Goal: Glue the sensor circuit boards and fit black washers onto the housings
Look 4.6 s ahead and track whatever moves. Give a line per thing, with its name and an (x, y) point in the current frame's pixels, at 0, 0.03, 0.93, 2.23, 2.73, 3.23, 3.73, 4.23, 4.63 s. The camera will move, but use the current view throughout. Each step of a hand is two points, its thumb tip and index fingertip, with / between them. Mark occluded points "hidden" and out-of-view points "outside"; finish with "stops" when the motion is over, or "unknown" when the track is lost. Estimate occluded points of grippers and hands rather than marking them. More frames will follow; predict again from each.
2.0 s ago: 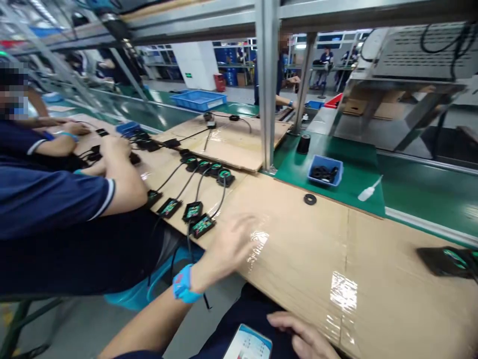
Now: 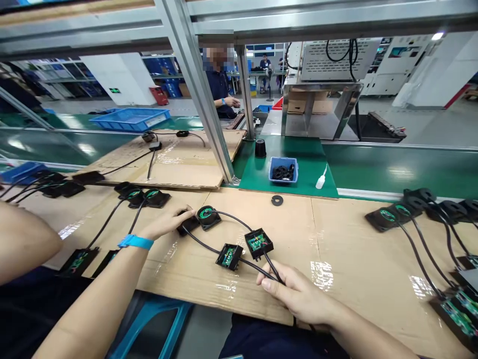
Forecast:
black sensor housing with cable and circuit box: (188, 225) (190, 226) (276, 239) (302, 241) (301, 241) (296, 245) stops
black sensor housing with cable and circuit box: (208, 216) (208, 216) (284, 223) (305, 221) stops
black slotted washer: (277, 199) (277, 199) (277, 199) (274, 223) (273, 227) stops
white glue bottle with long nozzle: (320, 182) (320, 182) (320, 182) (335, 183) (352, 211) (353, 224) (354, 232) (345, 238) (344, 237)
left hand: (198, 210)/(196, 217) (198, 211)/(198, 218) (281, 252)/(275, 222) (283, 210)/(280, 218) (305, 249)/(303, 231) (294, 247)/(297, 232) (295, 249)/(300, 235) stops
right hand: (261, 281)/(259, 288) (264, 280)/(261, 287) (421, 275)/(398, 274) (330, 182)/(328, 183) (362, 202)/(354, 213) (363, 216)/(351, 224) (352, 234)/(346, 230) (335, 246)/(336, 227) (333, 246)/(335, 226)

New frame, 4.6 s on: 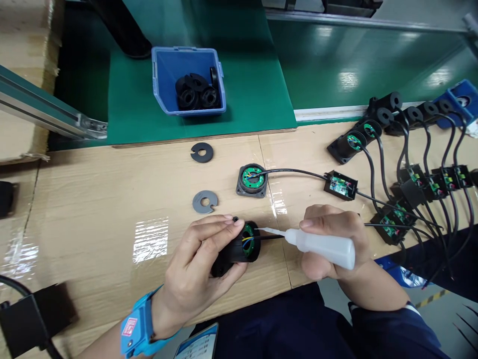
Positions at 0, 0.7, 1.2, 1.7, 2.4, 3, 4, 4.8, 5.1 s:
black sensor housing with cable and circuit box: (242, 245) (242, 245) (242, 241) (251, 242) stops
black sensor housing with cable and circuit box: (252, 181) (252, 181) (252, 181) (252, 181) (252, 181) (252, 181) (249, 200) (250, 201) (250, 196)
white glue bottle with long nozzle: (323, 247) (319, 247) (314, 228) (324, 203) (307, 213) (327, 194) (324, 182) (317, 187) (338, 171)
left hand: (240, 242)/(245, 225) (240, 242)/(244, 228) (238, 239)/(243, 231) (252, 247)/(252, 226) (257, 255)/(256, 223) (259, 259)/(255, 223) (249, 206)/(255, 183) (255, 207)/(254, 184) (260, 209)/(251, 180)
right hand: (302, 275)/(304, 225) (295, 273)/(295, 227) (291, 241)/(292, 220) (319, 198)/(305, 200) (283, 223)/(288, 218) (316, 186)/(307, 198) (304, 190)/(308, 179) (289, 198)/(303, 182) (336, 167)/(321, 171)

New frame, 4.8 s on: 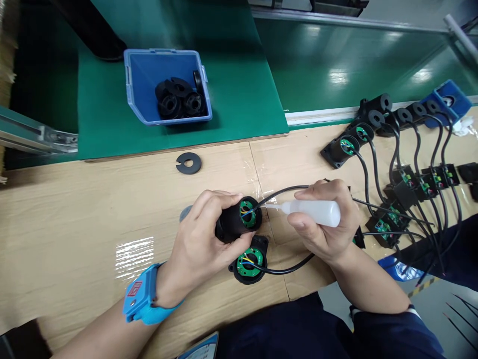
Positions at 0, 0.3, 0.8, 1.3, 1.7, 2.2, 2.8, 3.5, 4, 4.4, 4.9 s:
black sensor housing with cable and circuit box: (249, 260) (249, 260) (249, 260) (249, 260) (249, 260) (249, 260) (249, 260) (251, 268) (245, 269) (246, 267) (248, 259)
black sensor housing with cable and circuit box: (242, 217) (242, 211) (252, 217) (253, 219) (249, 211) stops
black slotted washer: (184, 214) (184, 214) (184, 214) (184, 214) (184, 214) (192, 217) (193, 264) (235, 276) (213, 286) (245, 280) (252, 268)
white glue bottle with long nozzle: (312, 212) (334, 192) (305, 200) (303, 200) (331, 170) (260, 113) (240, 113) stops
left hand: (248, 223)/(245, 201) (253, 224)/(243, 195) (261, 234)/(253, 202) (261, 237)/(254, 204) (251, 228)/(244, 193) (185, 239)/(188, 221) (221, 308)/(173, 286) (254, 284)/(226, 296) (226, 324)/(216, 302) (252, 305)/(248, 271) (256, 293)/(261, 256)
right hand: (283, 221)/(297, 201) (332, 187)/(316, 187) (283, 205)/(290, 197) (281, 206)/(289, 196) (344, 156)/(321, 165) (244, 117)/(262, 108) (282, 225)/(280, 205) (273, 281)/(254, 271) (282, 268)/(267, 269) (281, 263)/(267, 265) (284, 268)/(272, 266)

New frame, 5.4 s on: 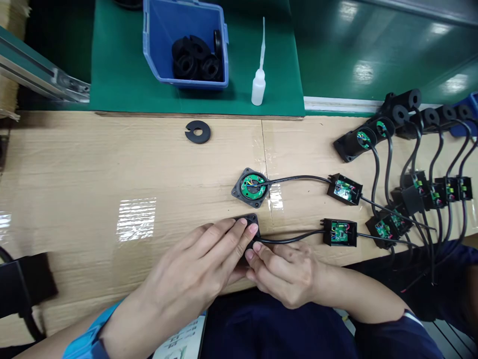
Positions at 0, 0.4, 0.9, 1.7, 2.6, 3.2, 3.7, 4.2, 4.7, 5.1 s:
black sensor housing with cable and circuit box: (247, 234) (246, 235) (240, 237) stops
black sensor housing with cable and circuit box: (251, 187) (251, 187) (251, 187) (251, 189) (246, 199) stops
black slotted washer: (248, 244) (245, 244) (239, 244) stops
black slotted washer: (198, 132) (198, 132) (198, 132) (198, 132) (198, 132) (198, 132) (197, 130) (190, 155) (235, 200) (246, 200)
left hand: (240, 266)/(254, 233) (236, 241)/(256, 226) (237, 237)/(250, 221) (253, 207)/(256, 176) (251, 215)/(252, 200) (250, 215)/(251, 199) (199, 145)/(202, 138) (202, 159)/(184, 163) (241, 212)/(242, 179) (255, 213)/(260, 185)
right hand: (249, 273)/(247, 257) (251, 270)/(249, 258) (251, 267)/(249, 257) (249, 268)/(251, 258) (284, 198)/(281, 176) (281, 199)/(280, 199) (282, 199)/(282, 200) (283, 197)/(282, 197) stops

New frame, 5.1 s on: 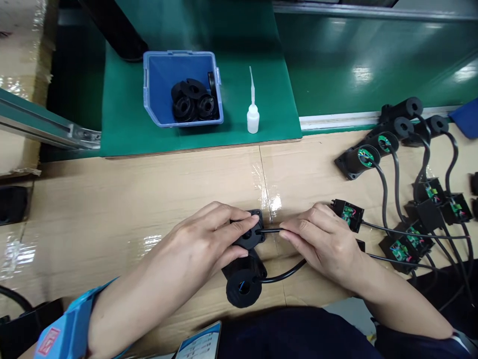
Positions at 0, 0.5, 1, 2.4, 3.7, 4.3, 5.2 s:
black slotted washer: (243, 287) (243, 289) (243, 287) (240, 289) (240, 278) (246, 287) (248, 284)
left hand: (256, 256)/(260, 222) (247, 256)/(260, 224) (238, 237)/(255, 220) (265, 220)/(262, 223) (242, 293)/(257, 283) (225, 292)/(236, 269) (242, 230)/(257, 213)
right hand: (284, 232)/(283, 229) (256, 310)/(254, 249) (257, 288)/(250, 247) (263, 286)/(258, 256) (257, 289)/(253, 251) (257, 288)/(253, 250) (254, 291)/(251, 248)

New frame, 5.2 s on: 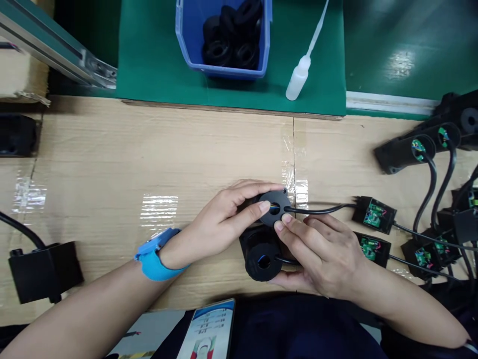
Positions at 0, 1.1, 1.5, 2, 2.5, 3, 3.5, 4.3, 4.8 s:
left hand: (273, 205)/(289, 189) (261, 220)/(282, 183) (263, 190)/(285, 187) (244, 207)/(278, 188) (249, 205)/(279, 184) (247, 203)/(279, 184) (271, 196)/(286, 193) (280, 224)/(278, 214) (266, 279)/(260, 271)
right hand: (273, 268)/(276, 226) (277, 254)/(277, 232) (275, 249)/(276, 231) (279, 252)/(278, 233) (278, 249)/(277, 231) (271, 263)/(275, 231) (284, 251)/(279, 230) (318, 225)/(323, 213) (324, 242)/(334, 229)

